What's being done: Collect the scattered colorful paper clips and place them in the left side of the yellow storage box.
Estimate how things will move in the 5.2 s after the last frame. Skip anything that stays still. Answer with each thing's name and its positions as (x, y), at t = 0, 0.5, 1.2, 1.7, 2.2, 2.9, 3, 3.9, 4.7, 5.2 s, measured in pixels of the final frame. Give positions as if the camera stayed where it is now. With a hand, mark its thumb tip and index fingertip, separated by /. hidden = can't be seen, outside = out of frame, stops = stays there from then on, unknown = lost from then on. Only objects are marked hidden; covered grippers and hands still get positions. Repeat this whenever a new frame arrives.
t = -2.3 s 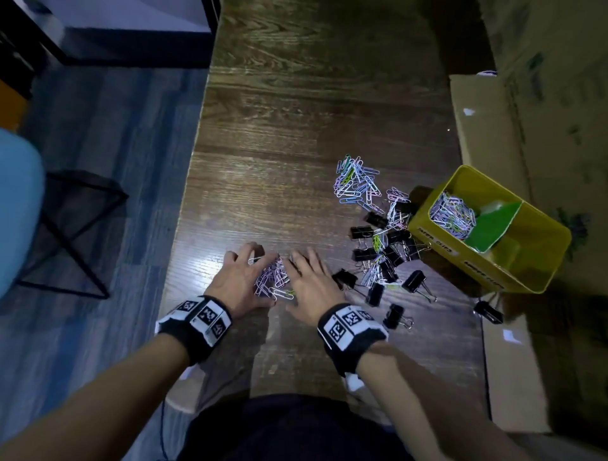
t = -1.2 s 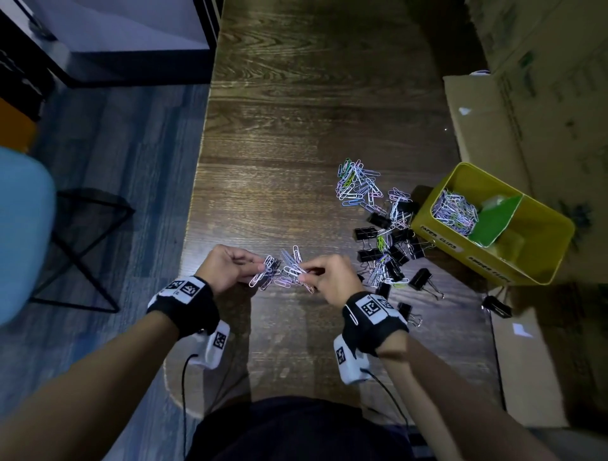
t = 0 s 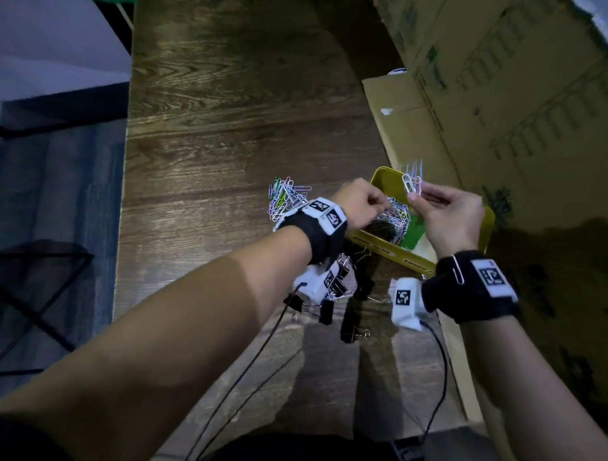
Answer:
small bunch of colorful paper clips: hidden (227, 312) (229, 323) (228, 321) (232, 319) hidden hidden (366, 208) hidden hidden
left hand: (384, 204)/(389, 206) (240, 267)/(249, 251) (213, 348)/(219, 318) (224, 358)/(225, 339) (218, 348)/(223, 340) (206, 348)/(215, 334) (209, 333)/(216, 322) (324, 217)/(333, 203) (229, 295)/(234, 299) (204, 378)/(214, 369)
right hand: (408, 193)/(418, 183) (359, 203)/(361, 191) (246, 320)/(234, 302) (252, 324)/(246, 318) (244, 320)/(236, 307) (240, 319)/(235, 316) (242, 320)/(238, 318) (368, 214)/(371, 202) (314, 244)/(304, 235) (249, 324)/(238, 327)

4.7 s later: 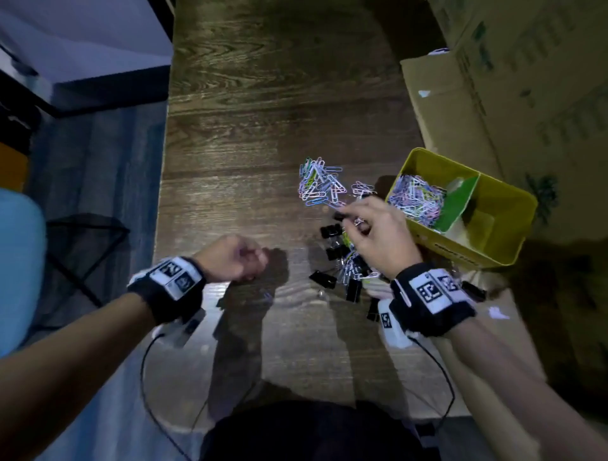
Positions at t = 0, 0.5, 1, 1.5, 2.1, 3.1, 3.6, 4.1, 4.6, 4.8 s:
black binder clip: (323, 279) (323, 279) (323, 279) (323, 279) (323, 279) (323, 279) (310, 294) (310, 306) stops
black binder clip: (332, 230) (332, 230) (332, 230) (331, 230) (330, 229) (334, 244) (313, 263) (317, 277) stops
black binder clip: (345, 216) (345, 216) (345, 216) (345, 216) (345, 216) (345, 216) (345, 216) (347, 215) (323, 188) (351, 178)
left hand: (259, 265)/(264, 269) (232, 341)/(241, 335) (249, 285)/(249, 286) (410, 168)/(422, 166) (337, 231)/(337, 217) (346, 225)/(335, 226) (317, 270)/(317, 259) (349, 217)/(354, 202) (343, 198)/(342, 193) (349, 175)/(348, 168)
right hand: (345, 220)/(336, 210) (276, 295)/(266, 298) (288, 262)/(281, 252) (428, 167)/(425, 158) (369, 220)/(361, 209) (412, 232)/(395, 235) (370, 244)/(366, 242) (425, 264)/(427, 260) (385, 271)/(381, 255) (401, 280)/(396, 260)

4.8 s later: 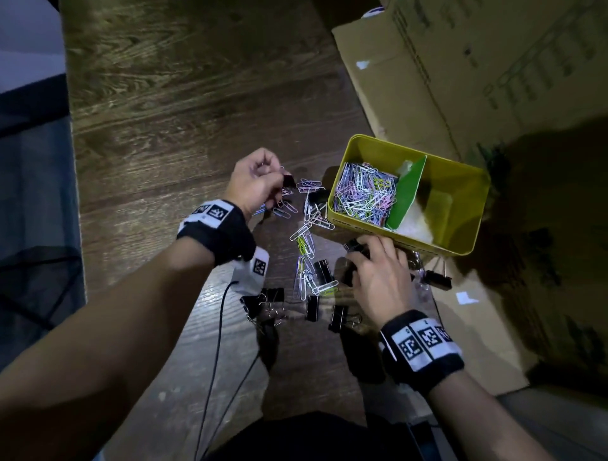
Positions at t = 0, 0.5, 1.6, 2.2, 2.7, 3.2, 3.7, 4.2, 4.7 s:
large bunch of colorful paper clips: (260, 182) (260, 182) (260, 182) (260, 182) (279, 193) (280, 229) (285, 240) (278, 238) (350, 154)
black binder clip: (350, 274) (356, 270) (359, 276) (371, 266) (371, 266) (371, 266) hidden hidden hidden
black binder clip: (288, 182) hidden (202, 254) stops
left hand: (283, 180)/(279, 172) (325, 201)/(318, 189) (307, 285)/(340, 288) (282, 252)/(310, 252) (274, 190)/(267, 162) (283, 244)/(279, 202) (265, 238)/(270, 223) (242, 232)/(242, 215) (321, 172)/(327, 152)
right hand: (361, 283)/(353, 262) (342, 279)/(361, 263) (352, 287)/(357, 281) (324, 319)/(328, 318) (285, 233)/(297, 186) (289, 244)/(297, 212) (297, 236)/(300, 222) (299, 222)/(300, 215) (386, 165)/(393, 157)

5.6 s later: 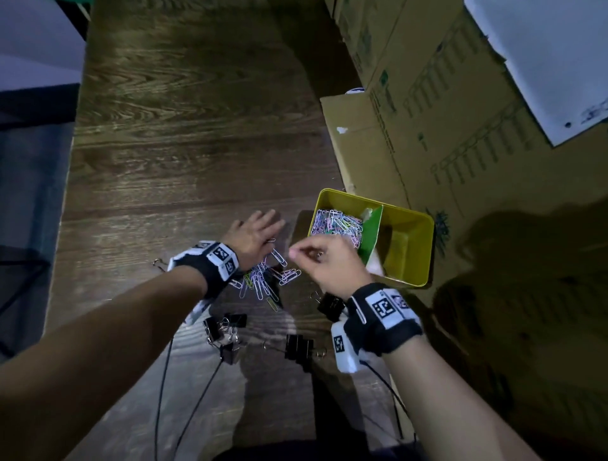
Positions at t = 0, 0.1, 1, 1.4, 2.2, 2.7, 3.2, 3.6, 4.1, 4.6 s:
bunch of colorful paper clips: (265, 277) (269, 280) (253, 274) (247, 272) (359, 191) (330, 215) hidden hidden hidden hidden
left hand: (272, 246)/(282, 222) (276, 260)/(285, 235) (246, 273)/(253, 259) (238, 266)/(241, 259) (333, 232)/(332, 226) (266, 214)/(277, 213) (236, 284)/(249, 259) (236, 286)/(248, 255) (240, 285)/(255, 270) (244, 286)/(248, 274)
right hand: (291, 252)/(288, 251) (278, 284)/(277, 270) (263, 276)/(268, 264) (260, 274)/(266, 265) (346, 200)/(358, 192) (328, 226)/(334, 212) (269, 281)/(253, 265) (260, 290)/(261, 256) (262, 293)/(262, 279) (262, 290)/(266, 285)

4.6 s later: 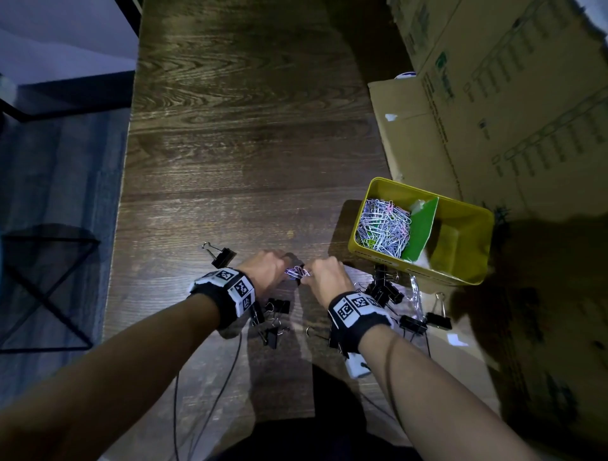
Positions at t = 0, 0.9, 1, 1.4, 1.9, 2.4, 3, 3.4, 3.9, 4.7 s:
yellow storage box: (421, 232) (421, 232) (421, 232) (417, 227) (362, 198) (331, 203) stops
small bunch of colorful paper clips: (297, 273) (375, 211) (394, 208) (401, 204) hidden hidden hidden hidden hidden hidden
few colorful paper clips: hidden (309, 274) (309, 274) (309, 274) (309, 274) (301, 272) (304, 272) (304, 272) (303, 275) (278, 239)
left hand: (288, 273)/(292, 261) (366, 213)/(363, 215) (384, 216)/(382, 217) (381, 262)/(370, 253) (329, 226)/(319, 226) (285, 273)/(305, 251) (289, 276)/(305, 259) (292, 276)/(301, 261) (287, 280)/(296, 265) (285, 241)/(279, 234)
right hand: (306, 278)/(309, 273) (369, 218)/(373, 209) (390, 203)/(396, 195) (394, 204)/(398, 201) (334, 195)/(328, 191) (311, 286)/(314, 249) (326, 284)/(317, 276) (325, 278)/(316, 267) (323, 273)/(311, 264) (312, 266)/(314, 271)

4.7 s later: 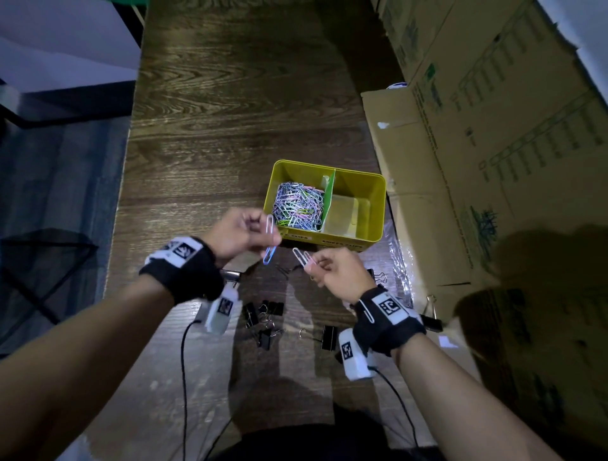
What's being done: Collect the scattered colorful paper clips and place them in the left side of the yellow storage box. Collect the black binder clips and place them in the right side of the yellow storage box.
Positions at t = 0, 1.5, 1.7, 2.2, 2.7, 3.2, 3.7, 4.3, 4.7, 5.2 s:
black binder clip: (264, 339) (268, 344) (270, 351) hidden hidden hidden hidden hidden hidden hidden
black binder clip: (330, 337) (330, 337) (330, 337) (297, 353) (297, 354) (285, 359) stops
black binder clip: hidden (363, 301) (332, 304) hidden hidden hidden hidden hidden hidden hidden
black binder clip: (273, 308) (288, 313) (285, 316) hidden hidden hidden hidden hidden hidden hidden
black binder clip: hidden (261, 289) (268, 293) (269, 297) (272, 302) (269, 294) (261, 313) (257, 283) (264, 285) (273, 286)
black binder clip: hidden (368, 278) (344, 281) (293, 298) (294, 297) (294, 297) (294, 297) (294, 297) (295, 294) (274, 285)
black binder clip: hidden hidden hidden hidden (316, 325) (324, 316) (325, 318) (377, 304) (381, 299) (387, 292)
black binder clip: hidden hidden hidden hidden hidden hidden (326, 343) (326, 343) (329, 342) (370, 287)
left hand: (278, 243)/(272, 236) (288, 308)/(291, 282) (286, 332)/(281, 287) (289, 369)/(282, 298) (287, 378)/(281, 307) (275, 298)/(273, 277) (267, 312)/(269, 290) (251, 267)/(256, 252) (309, 301)/(297, 284) (290, 298)/(273, 284)
right hand: (305, 267)/(307, 272) (364, 303)/(380, 278) (349, 304)/(370, 273) (287, 328)/(301, 286) (294, 369)/(324, 296) (322, 328)/(331, 300) (316, 325)/(323, 320) (379, 291)/(368, 289) (329, 324)/(338, 324) (386, 273)/(386, 281)

